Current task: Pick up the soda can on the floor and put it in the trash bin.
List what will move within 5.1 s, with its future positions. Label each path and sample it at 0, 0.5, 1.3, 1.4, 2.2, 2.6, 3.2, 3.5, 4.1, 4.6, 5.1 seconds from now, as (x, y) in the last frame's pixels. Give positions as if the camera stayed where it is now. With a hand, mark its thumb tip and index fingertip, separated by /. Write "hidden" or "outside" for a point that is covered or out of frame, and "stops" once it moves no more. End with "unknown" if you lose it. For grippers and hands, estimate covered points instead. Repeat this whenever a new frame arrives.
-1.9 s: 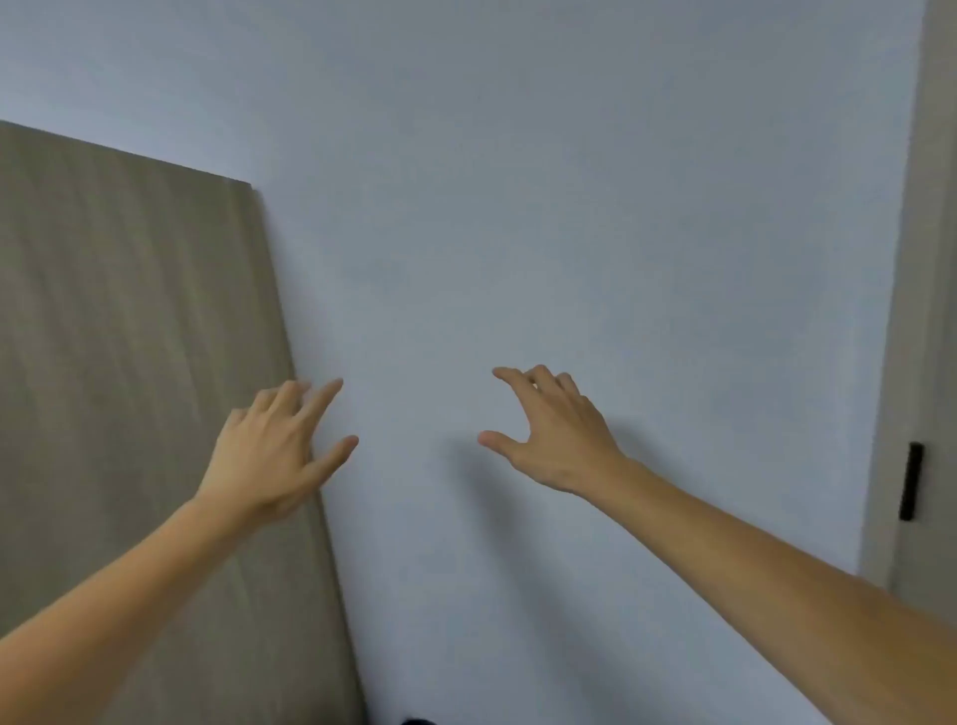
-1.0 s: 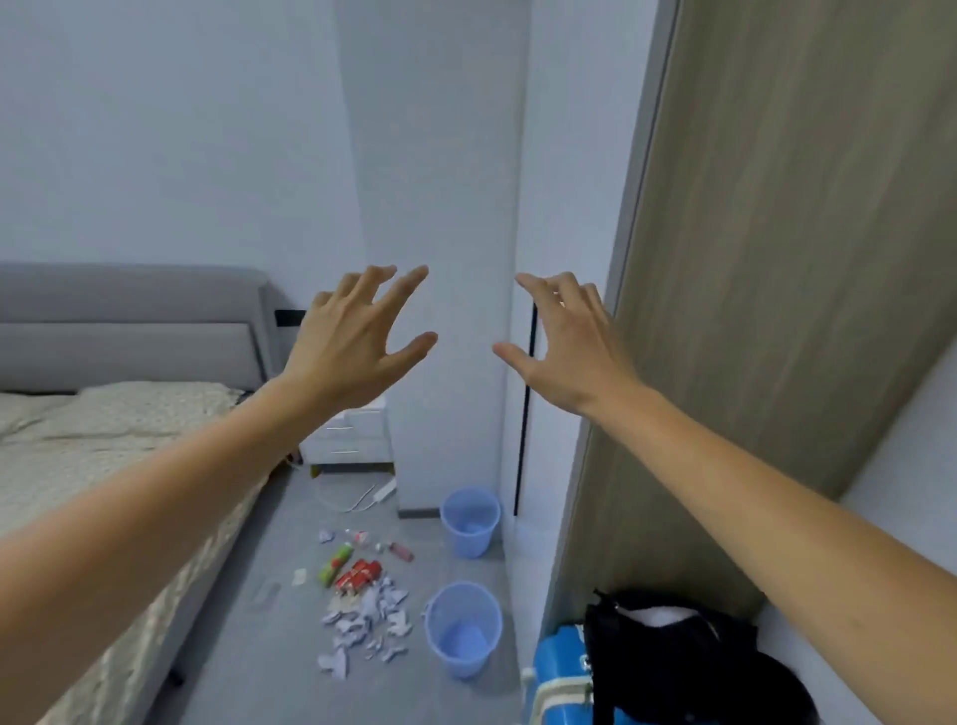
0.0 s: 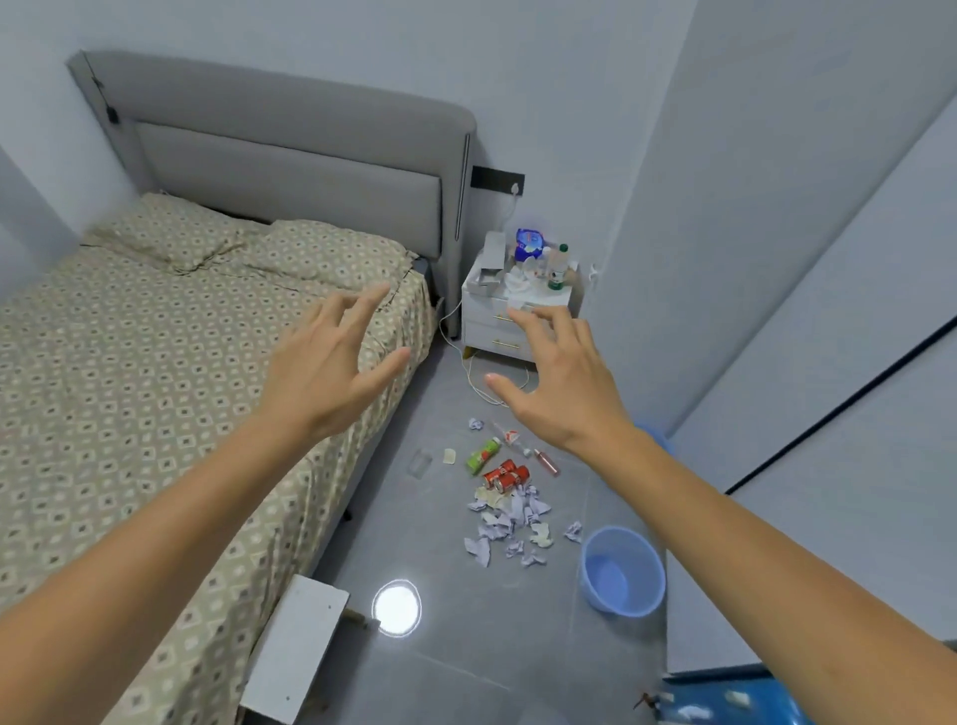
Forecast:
red soda can: (513, 478) (513, 478) (513, 478) (513, 478) (513, 478) (513, 478) (516, 480) (529, 480) (640, 467) (627, 467) (627, 467)
red soda can: (499, 472) (499, 472) (499, 472) (499, 472) (499, 472) (499, 472) (496, 476) (511, 458) (632, 426) (616, 451) (616, 451)
left hand: (406, 345)/(383, 283) (451, 213)/(439, 174) (472, 149)/(482, 128) (481, 152)/(493, 132) (583, 275)/(612, 278) (544, 398)/(557, 400) (509, 472)/(510, 467) (524, 461)/(527, 453) (624, 425)/(636, 416) (614, 438)/(627, 431) (524, 423)/(527, 422)
right hand: (490, 374)/(514, 310) (502, 239)/(521, 215) (494, 193)/(521, 186) (507, 195)/(536, 188) (578, 306)/(602, 317) (530, 426)/(539, 432) (507, 470)/(518, 482) (523, 466)/(532, 477) (627, 449)/(640, 460) (617, 451)/(636, 458) (508, 444)/(514, 446)

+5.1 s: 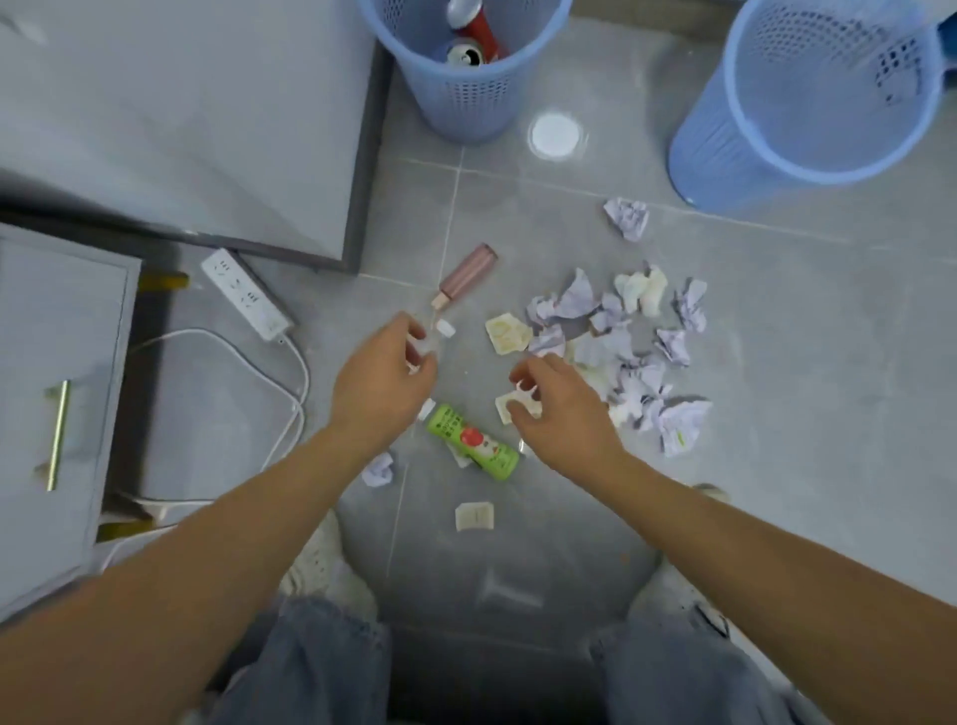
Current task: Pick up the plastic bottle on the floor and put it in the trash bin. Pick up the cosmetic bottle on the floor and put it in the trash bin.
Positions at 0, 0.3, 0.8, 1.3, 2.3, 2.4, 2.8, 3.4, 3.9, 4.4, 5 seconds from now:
clear plastic bottle with red label: (425, 345) (425, 345) (414, 367) (392, 276) outside outside (426, 24) stops
green drink bottle: (471, 439) (471, 439) (457, 425) (548, 349) outside (492, 15) (486, 24) (476, 35) (469, 45) stops
pink cosmetic bottle: (467, 274) (467, 274) (467, 274) (467, 274) (467, 274) (467, 274) (467, 274) (467, 274) (471, 273) (478, 248) outside
clear plastic cup: (510, 593) (510, 593) (510, 593) (510, 593) (510, 593) (510, 593) (510, 593) (510, 593) (534, 520) (566, 421) outside
left hand: (433, 356)/(423, 343) (445, 473)/(433, 458) (414, 394)/(385, 365) (410, 321)/(388, 248) (457, 25)/outside (459, 37)/outside (426, 125)/(403, 92) (419, 428)/(418, 416) (471, 303)/(448, 267) (497, 266)/(469, 264) outside
right hand: (514, 403)/(517, 383) (484, 470)/(496, 443) (465, 448)/(478, 430) (541, 390)/(549, 347) (498, 22)/outside (493, 23)/outside (556, 184)/(552, 164) (503, 548)/(513, 523) unknown

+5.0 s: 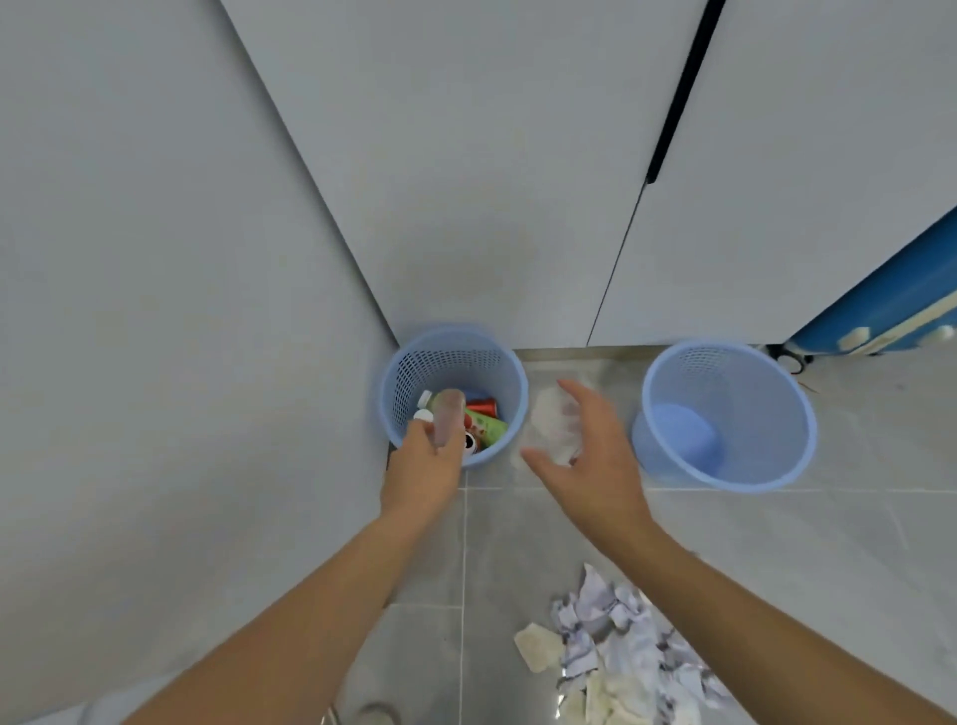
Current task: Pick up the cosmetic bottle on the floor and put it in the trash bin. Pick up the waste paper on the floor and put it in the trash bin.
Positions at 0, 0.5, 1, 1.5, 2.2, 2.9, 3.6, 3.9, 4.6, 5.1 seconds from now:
clear plastic cup: (555, 422) (477, 396) (496, 404) (496, 404) (496, 404) (496, 404) hidden hidden hidden hidden
bunch of crumpled white paper: (634, 646) (634, 646) (634, 646) (634, 646) (634, 646) (634, 646) (634, 646) (635, 668) (619, 693) (656, 568)
left hand: (462, 399)/(451, 432) (457, 425)/(439, 412) (493, 489)/(477, 462) outside outside outside outside (682, 674)/(614, 699) outside (676, 644)/(685, 660)
right hand: (525, 451)/(558, 385) (462, 415)/(484, 369) (633, 579)/(624, 538) outside (889, 618)/(846, 572) (794, 622)/(729, 595) (709, 665)/(661, 685) (643, 642)/(606, 673) (645, 673)/(617, 669) (693, 539)/(660, 533)

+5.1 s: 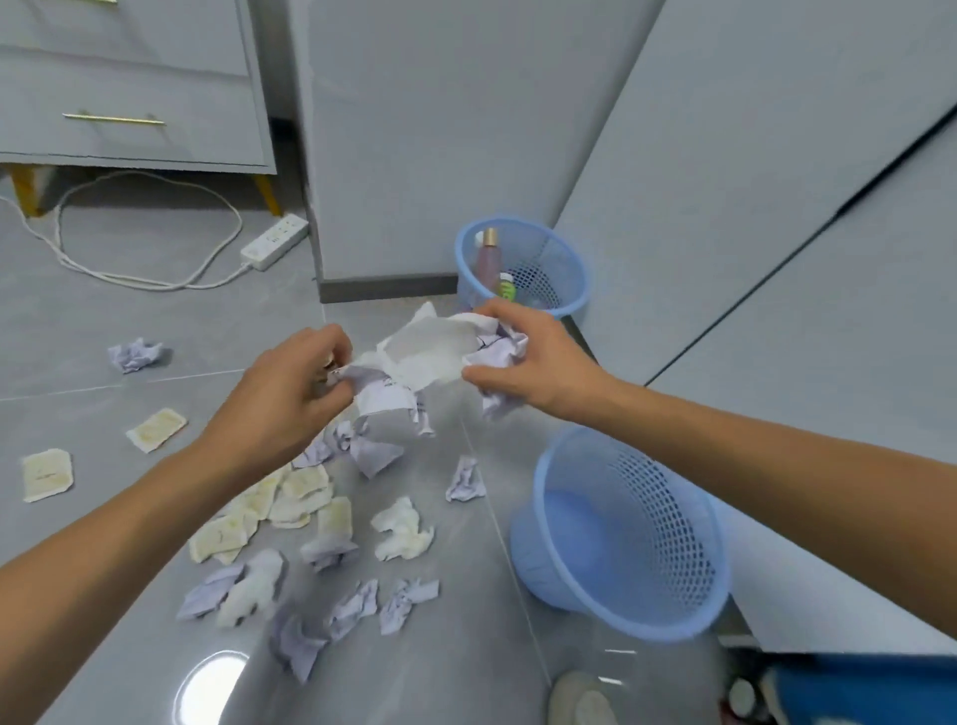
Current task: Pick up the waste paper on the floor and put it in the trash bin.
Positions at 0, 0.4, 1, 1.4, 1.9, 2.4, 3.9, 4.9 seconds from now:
bunch of crumpled white paper: (426, 359) (635, 492) (576, 544) stops
crumpled white tissue: (401, 529) (401, 529) (401, 529) (401, 529) (375, 550) (304, 515) (569, 500) (569, 500)
crumpled white paper scraps: (465, 480) (465, 480) hidden hidden hidden (340, 457) hidden hidden
left hand: (355, 378)/(342, 376) (602, 482)/(596, 471) (531, 484)/(528, 463) (422, 595)/(392, 513) (375, 604)/(380, 569) (299, 542)/(294, 536) (444, 454)/(419, 443) (261, 527)/(240, 511)
right hand: (471, 373)/(465, 334) (651, 519)/(654, 487) (587, 449)/(584, 424) (411, 494)/(408, 449) (408, 469)/(406, 431) (339, 491)/(321, 445) (483, 417)/(460, 386) (302, 513)/(296, 484)

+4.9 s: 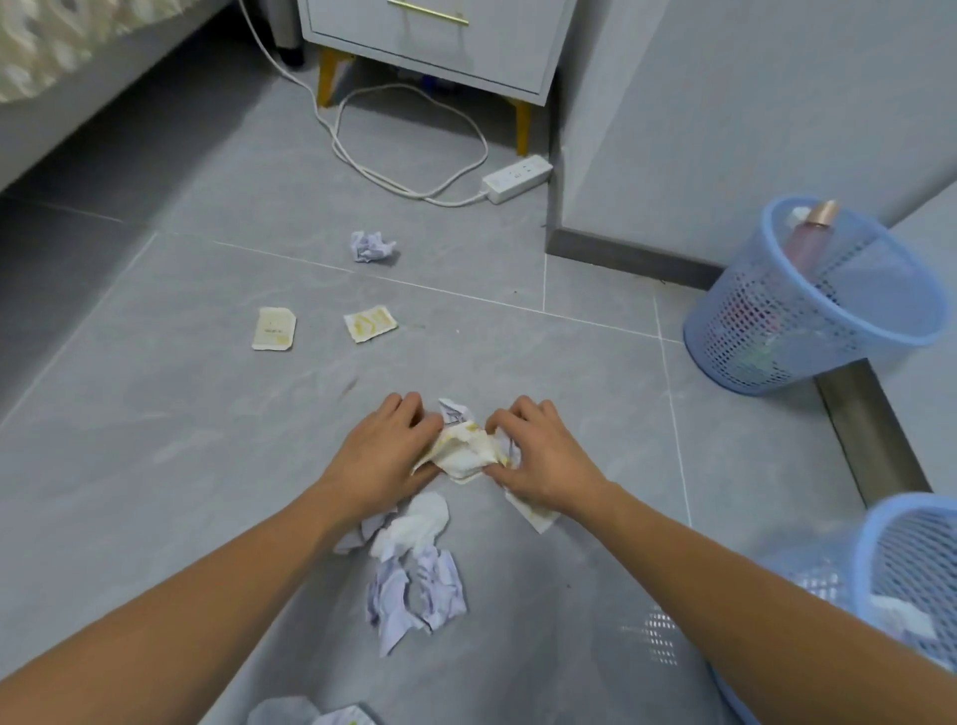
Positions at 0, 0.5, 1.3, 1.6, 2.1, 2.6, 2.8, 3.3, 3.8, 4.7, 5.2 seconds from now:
bunch of yellow-stained paper: (465, 448) (449, 441) outside outside hidden hidden hidden hidden hidden outside hidden
crumpled printed white paper: (311, 713) (311, 713) (311, 713) (311, 713) (311, 713) outside outside (362, 549) (362, 560) (504, 540) outside
wad of yellow and white paper: (532, 508) (532, 508) (532, 508) (532, 508) (532, 508) (532, 497) (527, 539) (410, 540) (411, 557) (660, 454) outside
left hand: (442, 463)/(426, 437) (408, 449)/(410, 426) outside (903, 610)/(944, 575) (484, 521)/(480, 497) outside/(365, 686) outside (351, 566)/(343, 544) (391, 611)/(377, 522) (501, 557)/(530, 511) outside
right hand: (485, 467)/(487, 432) (489, 469)/(508, 443) outside outside (686, 518)/(678, 465) (521, 576)/(507, 509) (537, 557)/(523, 536) (437, 577)/(401, 527) (418, 590)/(389, 532) (663, 463)/(665, 446) outside

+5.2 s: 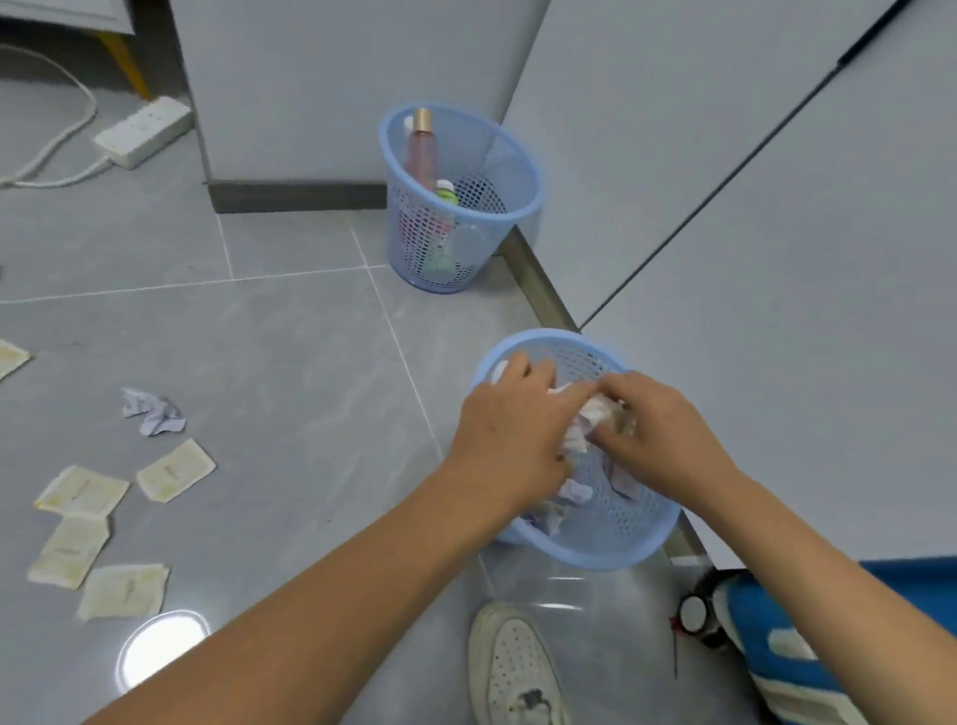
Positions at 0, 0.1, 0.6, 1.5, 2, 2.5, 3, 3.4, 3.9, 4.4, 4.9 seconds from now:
wad of yellow and white paper: (606, 414) (591, 420) (523, 446) (523, 446) (523, 446) (523, 446) hidden hidden hidden hidden hidden
bunch of yellowish paper wrappers: (82, 535) (82, 535) (82, 535) (107, 518) (234, 464) (438, 377) (550, 447) hidden hidden hidden hidden
yellowish wrapper with paper scrap: (175, 469) (175, 469) (175, 469) (160, 464) (160, 466) (527, 302) (596, 409) hidden hidden hidden hidden
yellow-stained paper wrapper: outside outside outside outside outside outside outside outside outside outside (10, 341)
left hand: (570, 456)/(592, 382) (588, 503)/(593, 393) (310, 432)/(300, 416) (112, 531)/(105, 510) (100, 544)/(85, 564) (462, 364)/(427, 370) (584, 452)/(555, 424) (248, 241)/(234, 223) outside outside outside
right hand: (582, 424)/(588, 403) (585, 421)/(586, 402) (263, 292)/(250, 268) (164, 486)/(147, 456) (160, 464)/(144, 463) (503, 308)/(504, 290) (564, 429)/(565, 391) (311, 277)/(313, 228) outside outside (42, 342)/(40, 329)

